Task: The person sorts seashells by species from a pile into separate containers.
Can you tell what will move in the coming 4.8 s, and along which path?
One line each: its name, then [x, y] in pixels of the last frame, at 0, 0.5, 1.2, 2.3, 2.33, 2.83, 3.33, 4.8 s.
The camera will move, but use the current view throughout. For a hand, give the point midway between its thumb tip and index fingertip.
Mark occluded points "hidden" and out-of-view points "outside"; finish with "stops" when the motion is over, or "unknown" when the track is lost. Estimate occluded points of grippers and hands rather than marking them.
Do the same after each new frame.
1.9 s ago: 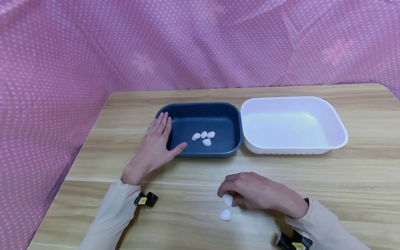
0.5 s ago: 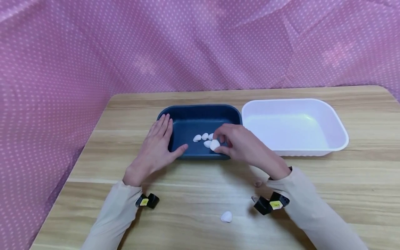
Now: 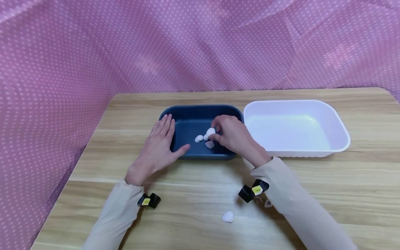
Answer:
white clam shell: [228, 217] [228, 217] [228, 217] [228, 217] [228, 217] [228, 217] [228, 218] [231, 201]
right hand: [208, 132] [207, 129] [210, 124] [231, 148] [232, 150] [233, 178] [224, 211] [228, 201]

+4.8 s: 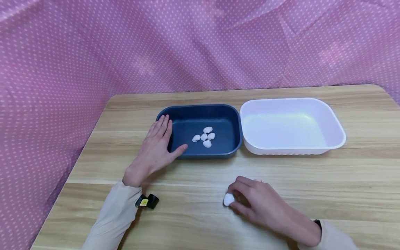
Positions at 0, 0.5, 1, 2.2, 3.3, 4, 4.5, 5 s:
white clam shell: [229, 199] [227, 166] [219, 140] [216, 145] stops
small tan seashell: [257, 182] [257, 182] [257, 182] [257, 182] [258, 181] [259, 181] [267, 172] [287, 142]
right hand: [225, 199] [225, 166] [217, 141] [223, 135] [254, 181] [255, 181] [264, 172] [283, 143]

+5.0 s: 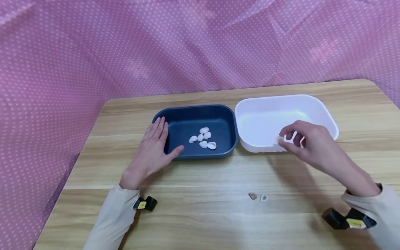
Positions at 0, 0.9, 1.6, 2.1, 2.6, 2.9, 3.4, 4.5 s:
small tan seashell: [280, 140] [276, 127] [275, 131] stops
small brown and white seashell: [264, 198] [264, 198] [264, 198] [264, 198] [264, 198] [265, 198] [266, 199] [281, 161]
right hand: [277, 141] [273, 127] [277, 131] [267, 160] [259, 194] [260, 199] [260, 199] [277, 161]

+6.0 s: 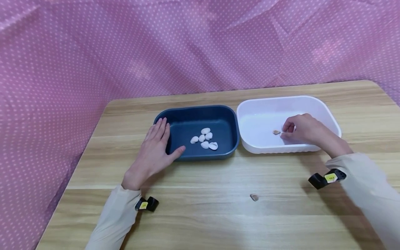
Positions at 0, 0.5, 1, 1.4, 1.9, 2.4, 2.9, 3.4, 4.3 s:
small brown seashell: [254, 197] [254, 197] [254, 197] [253, 195] [255, 194] [256, 194] [257, 192] [259, 184] [278, 142]
right hand: [279, 135] [277, 140] [255, 189] [249, 196] [249, 194] [251, 194] [253, 191] [255, 184] [274, 146]

